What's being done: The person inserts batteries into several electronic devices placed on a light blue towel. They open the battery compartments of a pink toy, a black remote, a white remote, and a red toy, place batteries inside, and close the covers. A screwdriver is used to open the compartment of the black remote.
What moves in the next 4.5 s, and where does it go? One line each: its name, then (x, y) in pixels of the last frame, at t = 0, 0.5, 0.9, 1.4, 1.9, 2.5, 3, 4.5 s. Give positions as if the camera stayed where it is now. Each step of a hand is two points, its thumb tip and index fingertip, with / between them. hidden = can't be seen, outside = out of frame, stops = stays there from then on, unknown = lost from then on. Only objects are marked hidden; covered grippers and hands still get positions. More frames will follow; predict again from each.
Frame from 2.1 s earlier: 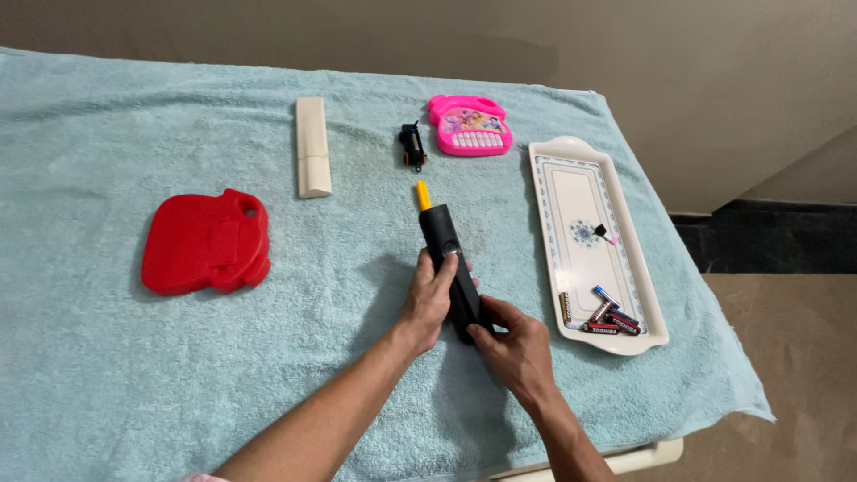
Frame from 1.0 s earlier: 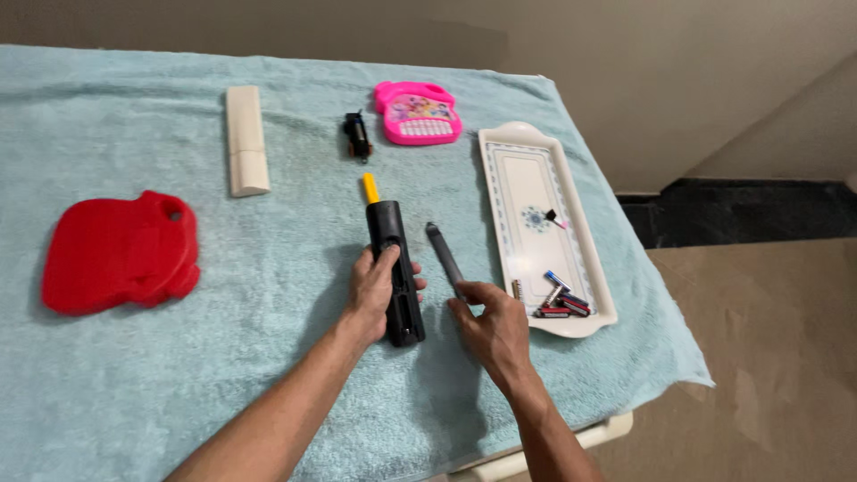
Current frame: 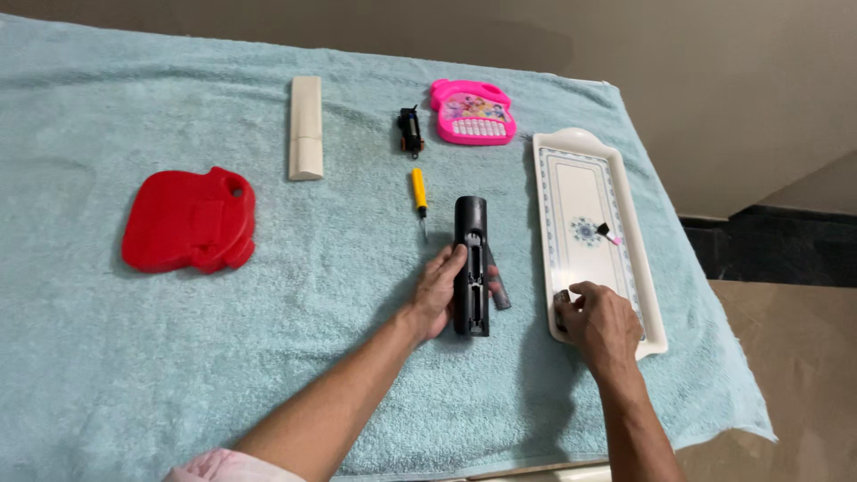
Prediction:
black remote control: (471, 266) (429, 218) (423, 219) (422, 219) (411, 222) (421, 238) (420, 255) (412, 257)
black Toshiba battery: (562, 305) (454, 268) (415, 262) (409, 257) (405, 259) (405, 275) (397, 292) (406, 297)
copper and black battery: (592, 311) (592, 311) (592, 311) (592, 311) (592, 311) (515, 268) (437, 225) (407, 256)
left hand: (465, 245)/(479, 250) (413, 210)/(435, 211) (407, 212)/(430, 220) (403, 214)/(427, 216) (396, 214)/(416, 221) (421, 237)/(421, 226) (408, 254)/(421, 234) (416, 246)/(420, 243)
right hand: (564, 303)/(574, 290) (470, 268)/(467, 249) (428, 253)/(432, 243) (414, 256)/(416, 248) (514, 290)/(515, 271) (558, 276)/(555, 268) (445, 230)/(448, 208) (435, 280)/(438, 269)

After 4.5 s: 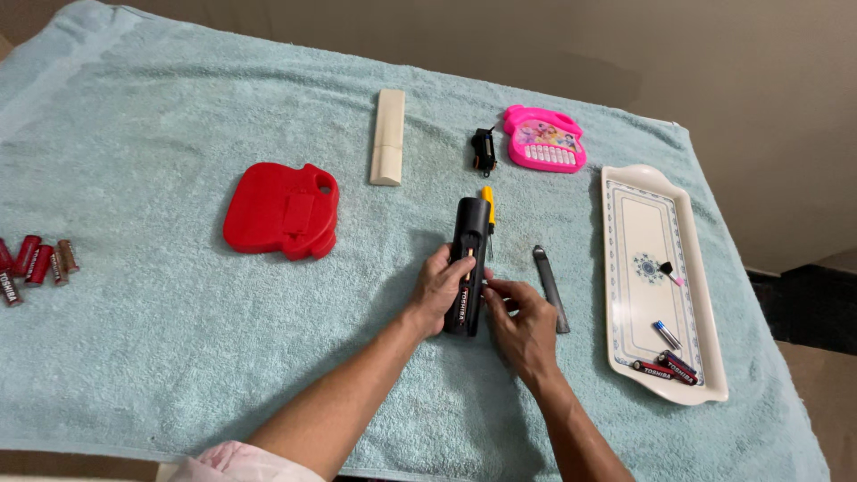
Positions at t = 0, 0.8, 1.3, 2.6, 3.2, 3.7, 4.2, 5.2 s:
black remote control: (467, 266) (465, 251) (467, 237) (463, 239) (463, 239) stops
black battery cover: (550, 288) (534, 284) (486, 303) (478, 305) (478, 304) (473, 303) (472, 304) (469, 285)
copper and black battery: (469, 264) (468, 251) (470, 236) stops
left hand: (473, 255)/(476, 253) (451, 230)/(468, 235) (454, 216)/(468, 219) (449, 219)/(471, 223) (447, 219)/(471, 224) (448, 221)/(471, 223) (449, 221)/(474, 227) (463, 228)/(474, 228)
right hand: (490, 291)/(492, 281) (545, 305)/(551, 273) (489, 322)/(493, 279) (485, 323)/(486, 284) (481, 320)/(484, 281) (473, 346)/(483, 270) (488, 355)/(484, 268) (483, 336)/(484, 255)

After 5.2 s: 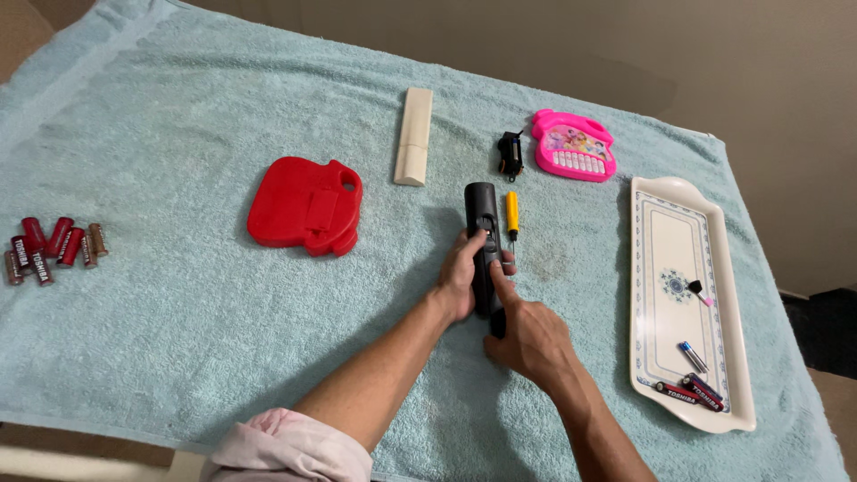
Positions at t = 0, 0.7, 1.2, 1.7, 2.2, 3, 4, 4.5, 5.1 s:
black remote control: (485, 250) (489, 258) (488, 258) (492, 258) (492, 266) (463, 211) (472, 136) (477, 142) (477, 142)
white remote control: (414, 137) (414, 137) (414, 137) (414, 137) (414, 137) (414, 137) (414, 137) (430, 153) (486, 261)
white battery cover: (411, 165) (411, 165) (411, 165) (411, 165) (411, 165) (411, 165) (411, 165) (444, 184) (502, 316)
left hand: (483, 233)/(494, 233) (489, 235)/(496, 245) (488, 232)/(495, 251) (494, 240)/(498, 250) (490, 237)/(501, 250) (457, 182)/(461, 191) (439, 288)/(430, 272) (436, 289)/(424, 277) (483, 242)/(502, 242)
right hand: (499, 344)/(503, 262) (496, 334)/(501, 253) (474, 338)/(498, 255) (472, 337)/(502, 254) (489, 341)/(502, 260) (470, 257)/(486, 229) (443, 165)/(474, 141) (436, 188)/(461, 167) (509, 301)/(526, 290)

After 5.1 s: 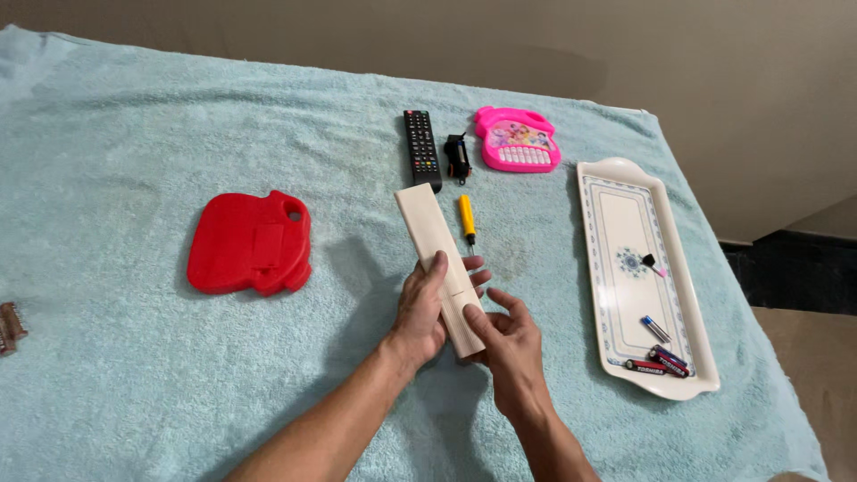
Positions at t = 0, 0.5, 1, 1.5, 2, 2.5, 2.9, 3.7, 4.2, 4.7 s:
white remote control: (442, 270) (456, 259) (459, 248) (450, 251) (513, 262) (524, 267) (497, 264) (488, 256) (485, 256) (430, 243)
white battery cover: (465, 323) (479, 319) (483, 318) (521, 320) (535, 318) stops
dark blue battery: (671, 357) (671, 357) (671, 357) (671, 357) (671, 357) hidden hidden (649, 341) (657, 312) (472, 293)
left hand: (437, 251)/(458, 247) (450, 241)/(468, 237) (457, 235)/(470, 226) (445, 232)/(457, 234) (511, 249)/(513, 254) (512, 249)/(520, 251) (477, 243)/(503, 252) (480, 243)/(488, 247) (471, 242)/(490, 243) (411, 234)/(439, 230)
right hand: (471, 306)/(488, 290) (489, 310)/(474, 316) (487, 306)/(467, 307) (520, 312)/(534, 294) (583, 314)/(596, 300) (632, 351)/(619, 331) (622, 357)/(610, 344) (660, 351)/(662, 331) (648, 327)/(654, 308) (480, 285)/(478, 270)

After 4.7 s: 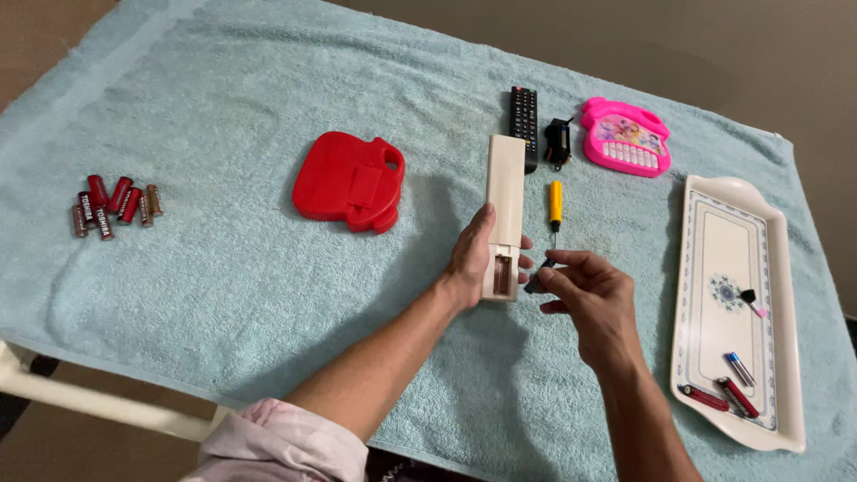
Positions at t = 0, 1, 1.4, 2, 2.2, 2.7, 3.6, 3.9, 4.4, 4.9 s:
white remote control: (503, 218) (504, 223) (502, 226) (527, 234) (525, 237) (532, 236) (520, 226) (521, 228) (518, 229) (506, 233)
dark blue battery: (540, 276) (502, 273) (504, 278) (535, 291) (534, 292) (537, 292) (513, 298) (515, 290) (519, 278) (521, 282)
blue and silver battery: (739, 368) (739, 368) (739, 368) (739, 368) (720, 351) (679, 312) (514, 274) (513, 278) (515, 283) (516, 286)
left hand: (486, 205)/(513, 209) (484, 211)/(509, 220) (487, 218)/(511, 225) (511, 220)/(538, 233) (513, 223)/(537, 236) (517, 222)/(542, 228) (501, 218)/(526, 222) (502, 217)/(527, 226) (500, 218)/(524, 225) (515, 270)/(512, 217)
right hand: (548, 270)/(549, 256) (506, 297)/(506, 284) (499, 289)/(513, 288) (564, 310)/(565, 312) (700, 341)/(714, 329) (679, 315)/(684, 295) (515, 281)/(519, 268) (505, 291)/(512, 269) (508, 296)/(507, 270) (530, 290)/(537, 264)

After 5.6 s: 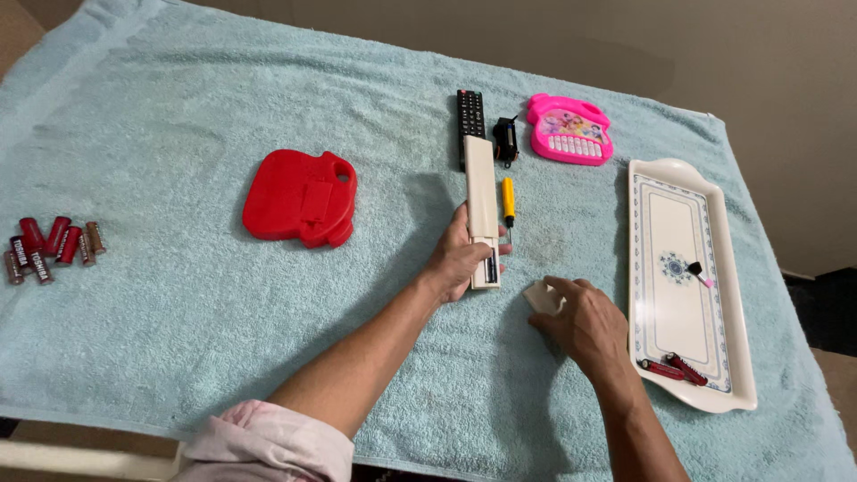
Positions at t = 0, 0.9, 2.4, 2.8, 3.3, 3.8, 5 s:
white remote control: (482, 212) (492, 189) (483, 191) (494, 194) (486, 191) (459, 195) (458, 209)
white battery cover: (544, 299) (493, 254) (495, 234) (503, 245) (497, 235) (472, 235) hidden
left hand: (490, 251)/(481, 195) (476, 186)/(499, 185) (466, 183)/(504, 193) (481, 193)/(503, 186) (473, 192)/(502, 190) (445, 191)/(479, 194) (441, 181)/(461, 184)
right hand: (535, 321)/(550, 282) (478, 264)/(512, 234) (491, 267)/(501, 239) (486, 265)/(510, 238) (487, 256)/(503, 243) (468, 262)/(488, 227) (499, 247)/(471, 249)

